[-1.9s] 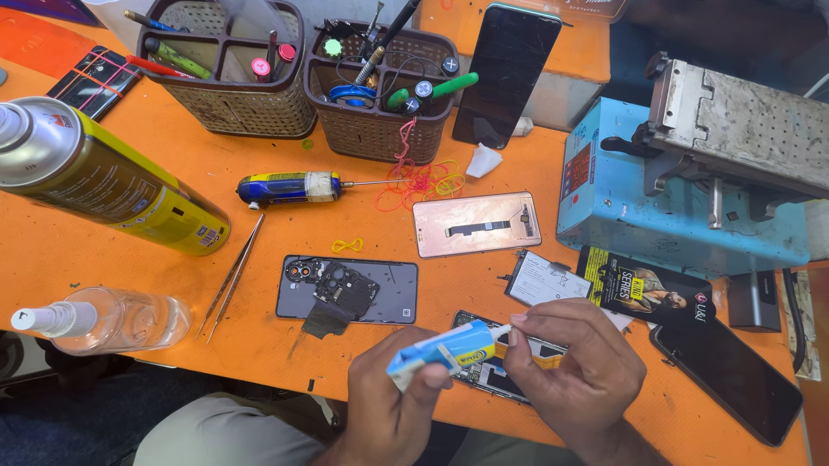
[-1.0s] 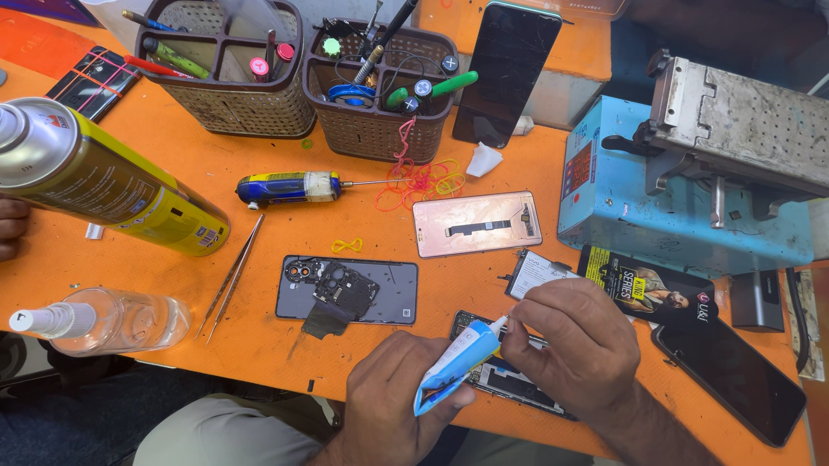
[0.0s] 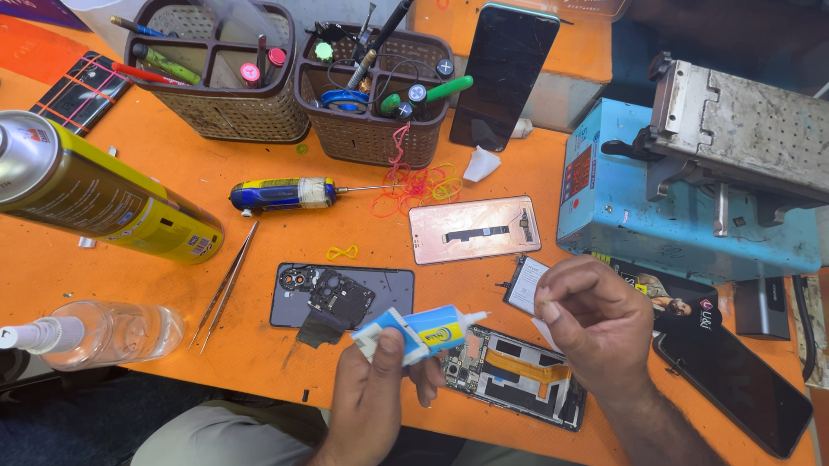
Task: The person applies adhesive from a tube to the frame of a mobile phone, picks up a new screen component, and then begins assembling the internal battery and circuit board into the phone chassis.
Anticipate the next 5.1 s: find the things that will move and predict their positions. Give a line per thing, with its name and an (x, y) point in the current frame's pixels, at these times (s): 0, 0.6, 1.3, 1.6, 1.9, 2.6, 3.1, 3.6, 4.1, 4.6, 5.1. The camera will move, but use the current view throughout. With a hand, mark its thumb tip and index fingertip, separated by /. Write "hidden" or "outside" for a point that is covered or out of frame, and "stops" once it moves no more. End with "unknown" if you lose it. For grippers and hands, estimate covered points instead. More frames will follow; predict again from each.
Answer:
blue adhesive tube: (417, 334) (393, 317) (373, 320) (364, 329) (347, 321) (336, 324) (364, 358) (396, 360) (394, 350) (405, 360) (412, 368)
phone chassis frame: (514, 374) (514, 374) (514, 374) (514, 374) (514, 374) (499, 372) (499, 367) (500, 365) (504, 360) stops
left hand: (384, 334)/(435, 349) (355, 319)/(418, 328) (365, 348)/(398, 323) (363, 360)/(370, 295) (328, 355)/(363, 291) (325, 338)/(360, 300) (379, 376)/(375, 328) (422, 369)/(389, 351) (417, 351)/(389, 350) (431, 366)/(395, 356) (440, 379)/(400, 373)
right hand: (546, 304)/(551, 301) (539, 286)/(537, 278) (705, 341)/(716, 365) (647, 352)/(668, 347) (515, 415)/(536, 325) (513, 419)/(505, 326) (551, 350)/(471, 339) (555, 337)/(468, 339) stops

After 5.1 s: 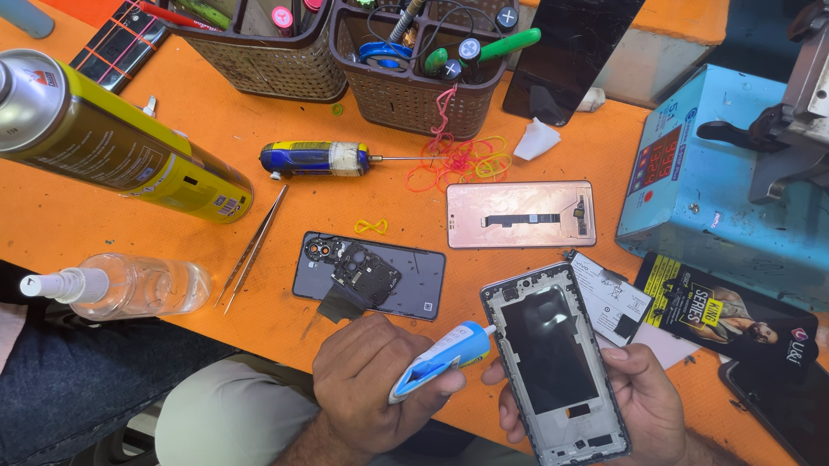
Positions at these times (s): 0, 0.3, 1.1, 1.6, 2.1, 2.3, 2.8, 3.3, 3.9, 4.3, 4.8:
blue adhesive tube: (440, 359) (447, 366) (458, 373) (467, 382) (474, 391) (478, 396) (485, 399) (491, 402) (499, 418) (433, 311) (437, 249)
phone chassis frame: (554, 366) (557, 362) (564, 357) (565, 352) (572, 352) (573, 347) (575, 338) (582, 336) (584, 328) (578, 311) (552, 300)
left hand: (470, 376)/(427, 361) (479, 388)/(433, 371) (490, 392)/(443, 377) (496, 407)/(450, 378) (505, 417)/(459, 384) (509, 424)/(460, 388) (515, 428)/(468, 391) (521, 431)/(473, 394) (526, 451)/(479, 410) (445, 319)/(447, 275) (464, 247)/(440, 222)
right hand: (610, 340)/(510, 333) (609, 340)/(512, 335) (610, 336)/(518, 336) (614, 337)/(524, 331) (614, 333)/(532, 309) (613, 329)/(526, 305) (618, 317)/(534, 294) (628, 306)/(540, 284) (627, 307)/(538, 279) (619, 293)/(536, 260) (600, 284)/(519, 255)

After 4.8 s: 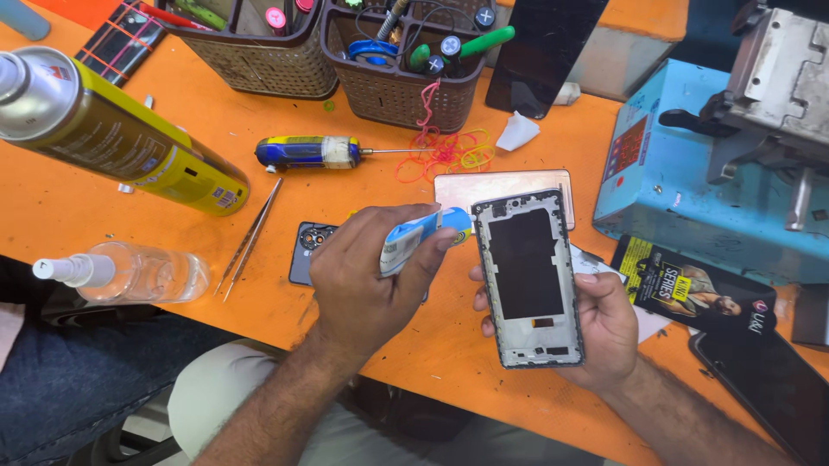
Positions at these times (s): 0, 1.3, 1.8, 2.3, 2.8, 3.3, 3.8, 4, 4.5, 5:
blue adhesive tube: (422, 238) (454, 249) (461, 244) (473, 249) (486, 241) (493, 247) (501, 258) (503, 264) (511, 279) (515, 293)
phone chassis frame: (527, 278) (527, 284) (529, 288) (525, 290) (520, 296) (519, 296) (519, 295) (519, 293) (515, 293) (512, 292)
left hand: (448, 236)/(425, 213) (478, 258)/(458, 229) (485, 253)/(465, 224) (502, 261)/(477, 227) (515, 255)/(490, 224) (521, 265)/(499, 221) (525, 277)/(508, 230) (529, 286)/(511, 235) (531, 301)/(520, 247) (536, 317)/(527, 262)
right hand: (579, 269)/(503, 246) (574, 276)/(499, 255) (573, 282)/(495, 260) (569, 282)/(492, 276) (564, 284)/(490, 280) (563, 287)/(496, 291) (564, 286)/(504, 286) (567, 287)/(505, 288) (565, 287)/(509, 286) (565, 286)/(513, 281)

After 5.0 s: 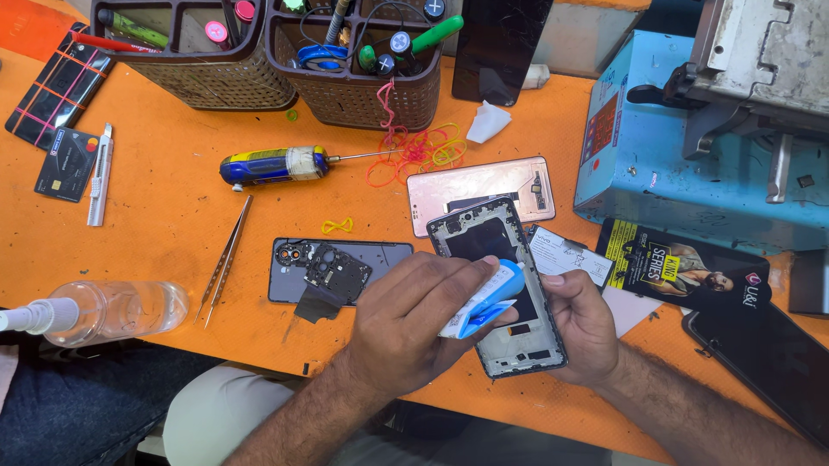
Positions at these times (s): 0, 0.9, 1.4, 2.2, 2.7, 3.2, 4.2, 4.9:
blue adhesive tube: (484, 298) (501, 328) (508, 343) (523, 367) (530, 392) (406, 271) (418, 268) (426, 272)
left hand: (510, 320)/(492, 266) (506, 350)/(506, 290) (510, 358)/(517, 307) (521, 381)/(531, 330) (530, 409)/(539, 358) (438, 281)/(407, 238) (451, 275)/(420, 239) (460, 281)/(429, 245)
right hand: (552, 277)/(497, 277) (552, 278)/(504, 283) (553, 277)/(501, 283) (550, 273)/(472, 264) (552, 273)/(468, 275) (559, 278)/(478, 269) (550, 284)/(472, 285) (550, 285)/(472, 285)

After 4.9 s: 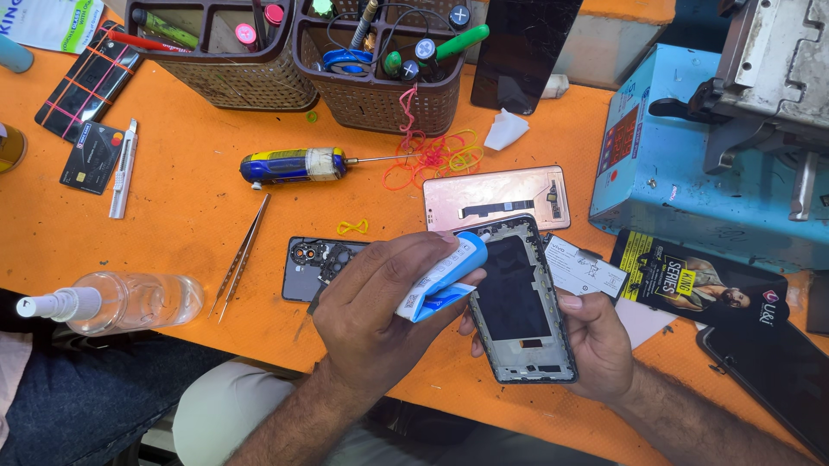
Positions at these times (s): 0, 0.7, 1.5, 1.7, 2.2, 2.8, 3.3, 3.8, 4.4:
blue adhesive tube: (444, 274) (461, 361) (522, 406) (524, 406) (524, 402) (519, 402) (514, 400) (507, 396) (498, 391)
phone chassis frame: (518, 299) (534, 278) stops
left hand: (477, 285)/(449, 248) (494, 387)/(474, 337) (555, 425)/(527, 377) (557, 423)/(530, 377) (555, 418)/(529, 372) (549, 415)/(524, 370) (542, 411)/(518, 370) (533, 406)/(512, 366) (526, 402)/(505, 363)
right hand: (563, 293)/(485, 289) (591, 279)/(512, 261) (592, 298)/(510, 255) stops

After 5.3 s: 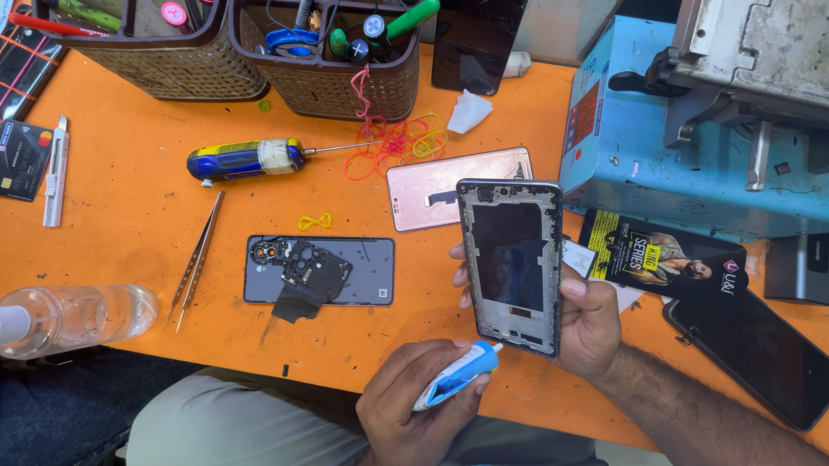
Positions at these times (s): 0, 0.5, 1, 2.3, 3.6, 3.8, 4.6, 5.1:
blue adhesive tube: (459, 375) (452, 373) (445, 371) (398, 329) (390, 329) (390, 329) (390, 329) (405, 340)
phone chassis frame: (510, 265) (515, 263) (521, 262) (547, 248) (526, 257) (525, 260) (535, 259) (519, 270)
left hand: (486, 378)/(460, 346) (479, 376)/(453, 344) (471, 370)/(447, 342) (402, 343)/(371, 319) (515, 415)/(550, 374) (526, 419)/(557, 374) (385, 383)/(379, 364) (402, 372)/(392, 327)
right hand: (567, 275)/(482, 237) (572, 274)/(486, 238) (578, 276)/(488, 240) (605, 257)/(511, 209) (587, 258)/(494, 216) (583, 265)/(492, 219) (594, 265)/(503, 217) (576, 272)/(487, 228)

